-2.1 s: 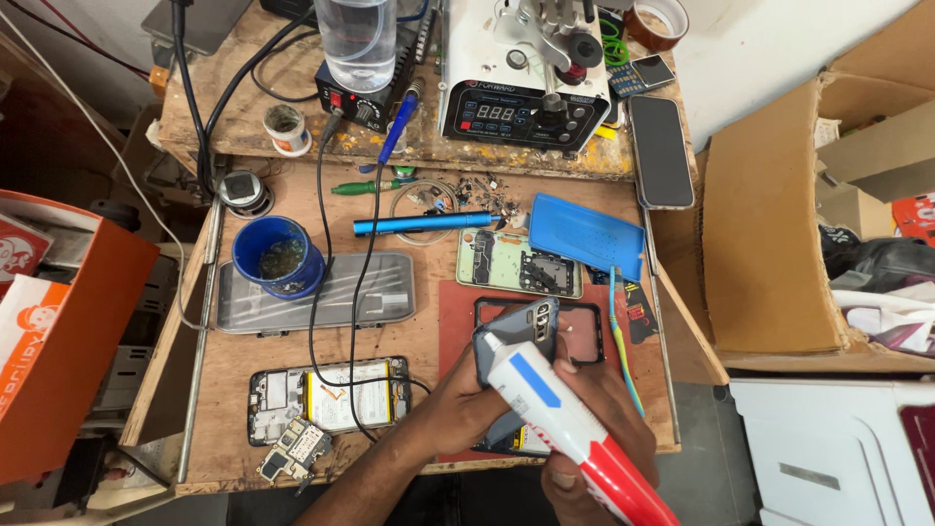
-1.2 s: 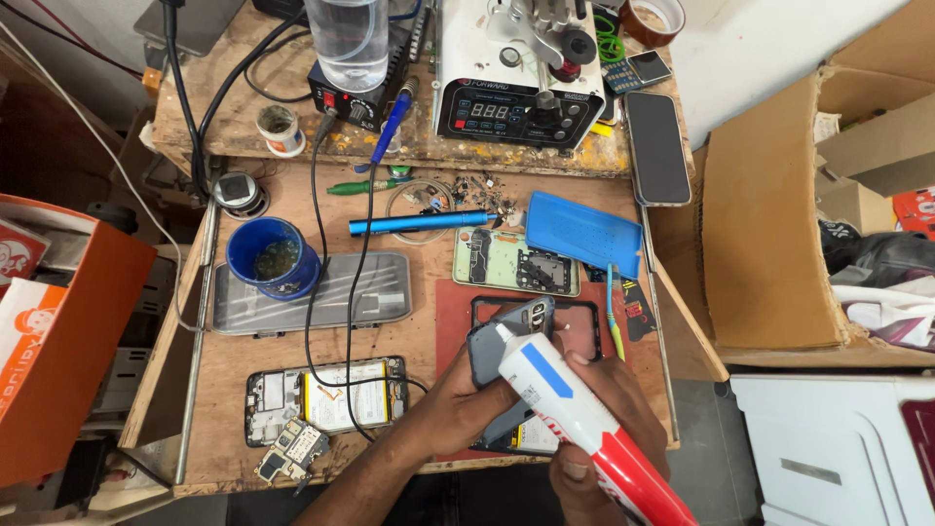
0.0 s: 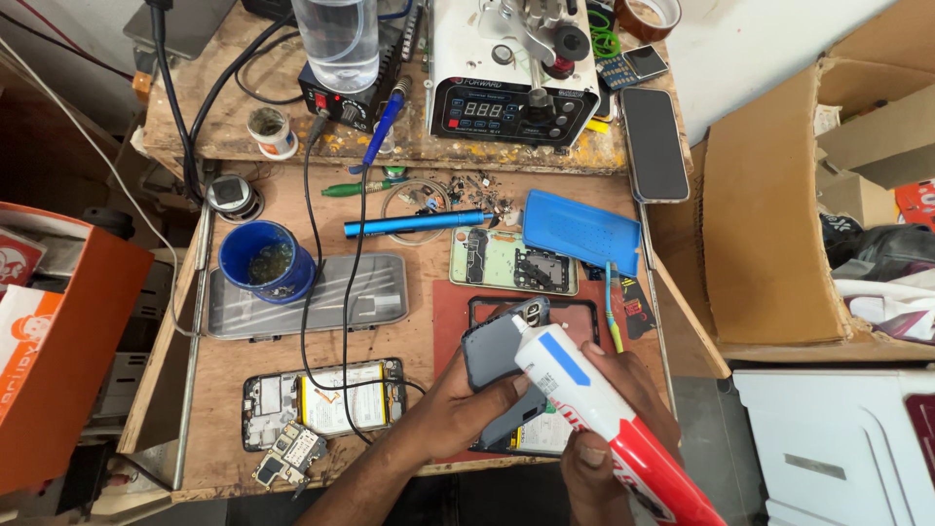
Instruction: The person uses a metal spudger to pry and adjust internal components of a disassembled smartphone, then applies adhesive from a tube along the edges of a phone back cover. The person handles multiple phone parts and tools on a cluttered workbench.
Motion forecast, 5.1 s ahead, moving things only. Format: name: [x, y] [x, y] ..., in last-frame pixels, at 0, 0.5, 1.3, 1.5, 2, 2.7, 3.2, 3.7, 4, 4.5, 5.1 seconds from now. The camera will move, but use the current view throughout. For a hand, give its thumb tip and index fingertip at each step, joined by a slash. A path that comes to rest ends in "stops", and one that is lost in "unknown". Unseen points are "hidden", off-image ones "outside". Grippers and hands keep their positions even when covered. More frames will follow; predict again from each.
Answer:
red and white glue tube: [614, 424] [616, 421] [632, 419] [632, 418] [645, 415] [665, 411] [629, 349] [654, 327] [626, 322] [521, 429] [504, 430]
gray-blue phone back cover: [503, 370] [503, 370] [504, 370] [503, 370] [504, 371] [502, 369] [476, 352] [520, 334] [492, 360] [482, 345] [481, 346]
left hand: [520, 382]/[526, 326] [517, 385]/[523, 331] [518, 387]/[525, 330] [516, 387]/[526, 333] [518, 384]/[530, 331] [518, 382]/[535, 325] [515, 390]/[470, 291] [464, 303]/[551, 310] [454, 290]/[543, 292] [430, 282]/[519, 278] [425, 283]/[517, 277]
right hand: [587, 443]/[596, 346] [594, 440]/[600, 346] [603, 435]/[612, 340] [610, 428]/[616, 339] [621, 423]/[621, 334] [683, 441]/[621, 354] [554, 351]/[621, 280] [584, 335]/[646, 267] [592, 335]/[643, 274] [482, 437]/[489, 365] [459, 431]/[472, 363]

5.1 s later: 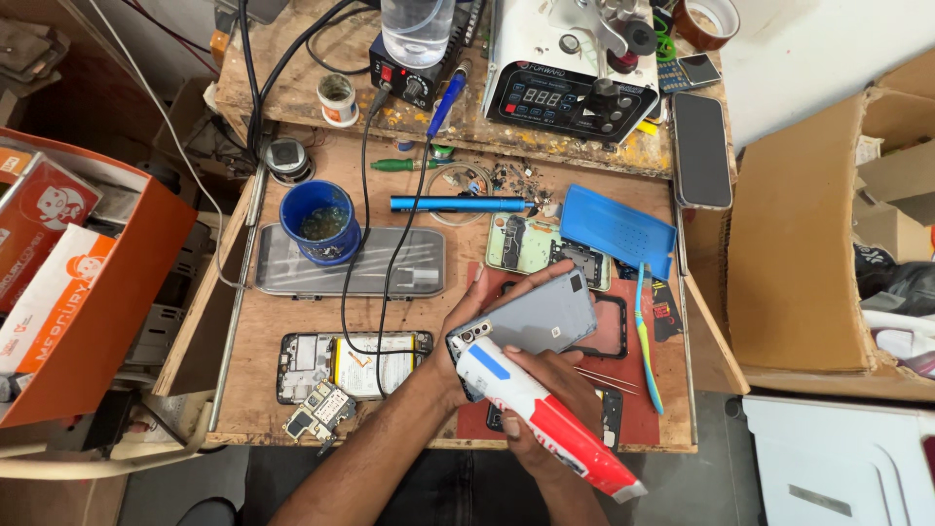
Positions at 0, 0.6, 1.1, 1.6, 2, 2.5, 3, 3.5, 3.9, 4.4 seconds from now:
red and white glue tube: [542, 413] [543, 413] [547, 412] [556, 406] [558, 405] [571, 401] [579, 399] [591, 395] [612, 390] [620, 389]
right hand: [499, 408]/[513, 346] [499, 405]/[514, 341] [508, 407]/[523, 343] [514, 396]/[529, 340] [515, 395]/[536, 339] [537, 395]/[550, 336] [543, 393]/[558, 333] [554, 382]/[566, 328] [575, 378]/[587, 322] [591, 375]/[604, 324]

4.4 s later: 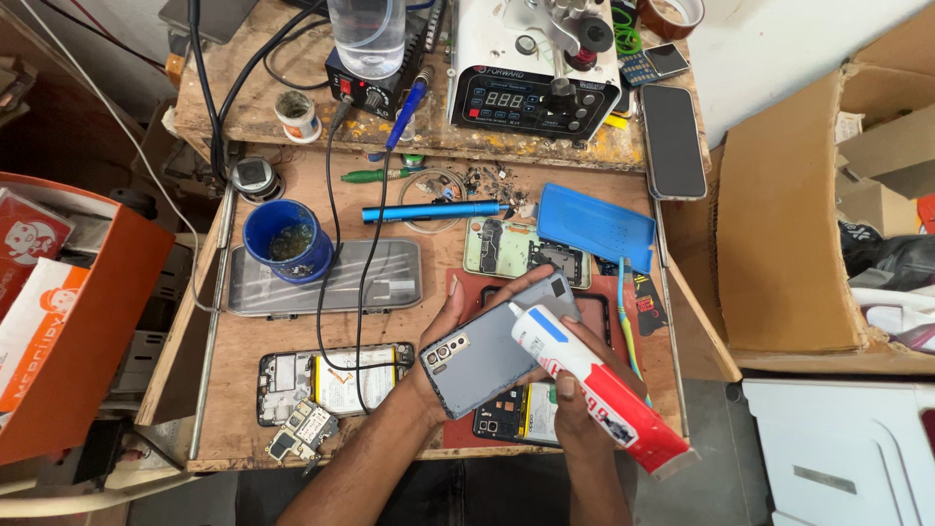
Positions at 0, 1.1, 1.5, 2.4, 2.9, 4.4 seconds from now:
red and white glue tube: [596, 386] [634, 375] [639, 373] [646, 372] [665, 370] [547, 418]
gray-blue phone back cover: [501, 342] [501, 350] [500, 350] [501, 350] [504, 348] [499, 361]
left hand: [445, 271]/[544, 272] [447, 276]/[548, 278] [447, 275]/[547, 277] [451, 275]/[549, 280] [482, 309]/[543, 274] [431, 306]/[535, 279]
right hand: [564, 375]/[578, 321] [601, 358]/[609, 311] [609, 357]/[617, 314] [619, 352]/[626, 308] [649, 354]/[619, 307] [503, 425]/[521, 344]

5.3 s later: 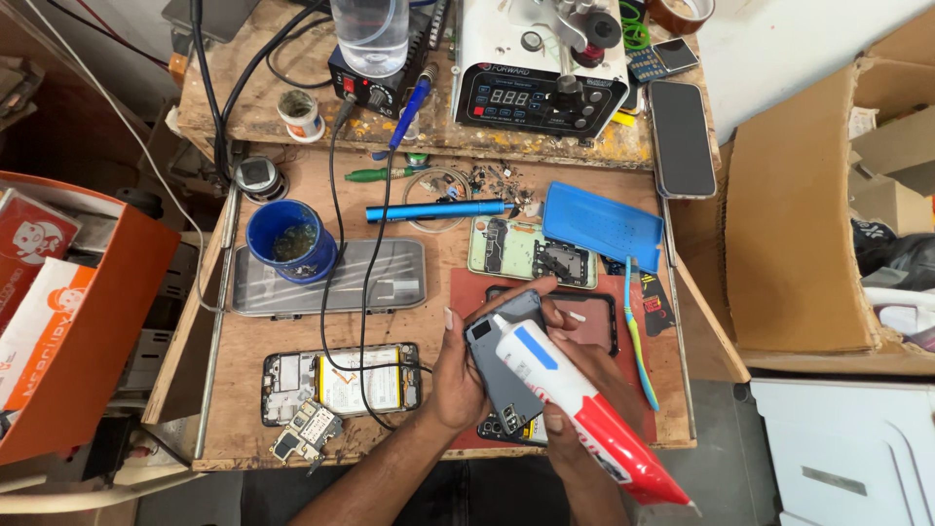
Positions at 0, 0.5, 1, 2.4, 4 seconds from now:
red and white glue tube: [584, 411] [596, 407] [610, 403] [606, 419] hidden
left hand: [443, 311]/[548, 282] [445, 309]/[549, 285] [445, 309]/[548, 287] [439, 309]/[539, 284] [348, 279]/[429, 263]
right hand: [548, 409]/[559, 336] [561, 406]/[574, 334] [570, 398]/[584, 331] [581, 426]/[569, 349] [372, 287]/[389, 220]

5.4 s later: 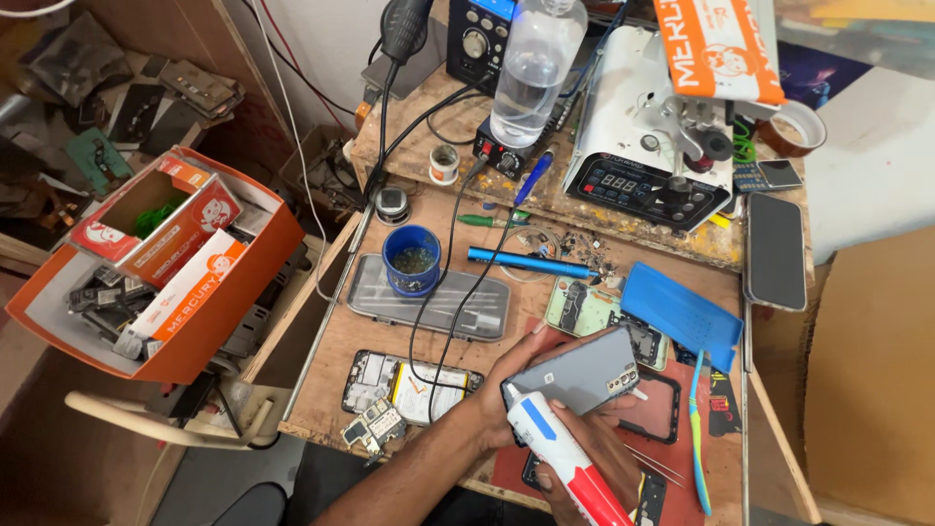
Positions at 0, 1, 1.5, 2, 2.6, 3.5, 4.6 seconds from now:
red and white glue tube: [567, 463] [580, 467] [586, 467] [596, 467] [608, 465] [636, 473] [674, 479]
gray-blue phone back cover: [571, 380] [573, 390] [573, 390] [574, 397] [575, 398] [575, 406] [577, 412]
left hand: [538, 320]/[616, 340] [536, 324]/[613, 357] [537, 327]/[614, 361] [541, 335]/[612, 368] [540, 338]/[607, 371] [538, 343]/[599, 381] [546, 350]/[613, 386]
right hand: [543, 464]/[566, 403] [548, 448]/[575, 393] [550, 450]/[578, 398] [560, 450]/[589, 399] [574, 455]/[607, 407] [598, 451]/[631, 406] [638, 447]/[665, 407]

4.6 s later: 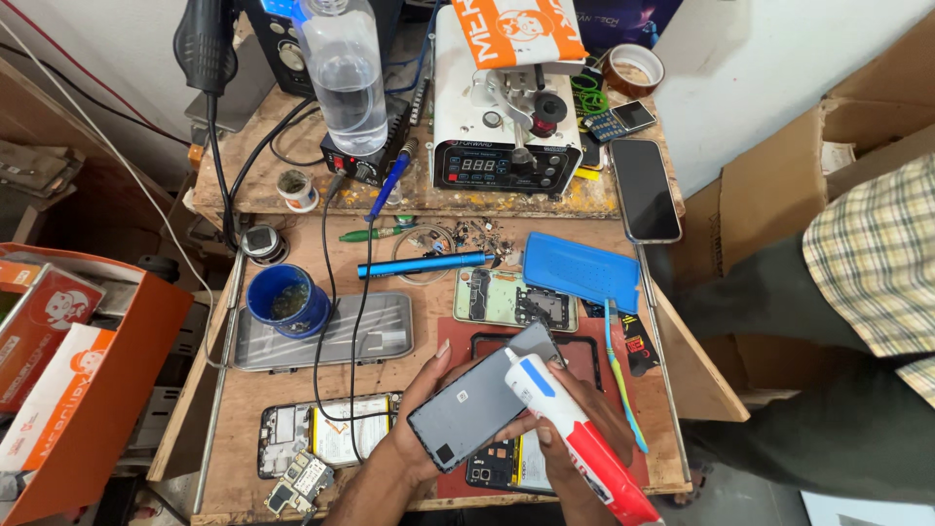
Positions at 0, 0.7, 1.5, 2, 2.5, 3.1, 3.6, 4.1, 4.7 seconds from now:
red and white glue tube: [576, 434] [591, 429] [598, 422] [609, 420] [609, 426] [607, 302] [182, 308] [578, 303] [493, 373]
gray-blue phone back cover: [486, 396] [487, 400] [484, 395] [484, 399] [483, 400] [412, 419] [345, 481] outside [362, 416]
left hand: [440, 346]/[515, 358] [441, 349]/[520, 366] [441, 345]/[519, 357] [443, 345]/[524, 357] [443, 349]/[520, 362] [315, 461]/[442, 343] outside/[348, 454] outside/[304, 452] [341, 470]/[380, 324]
right hand: [536, 416]/[557, 366] [550, 407]/[571, 363] [564, 400]/[581, 353] [571, 393]/[590, 346] [576, 416]/[589, 363] [633, 294]/[571, 278] [146, 366]/[89, 228] [558, 299]/[539, 298] [502, 407]/[500, 348]

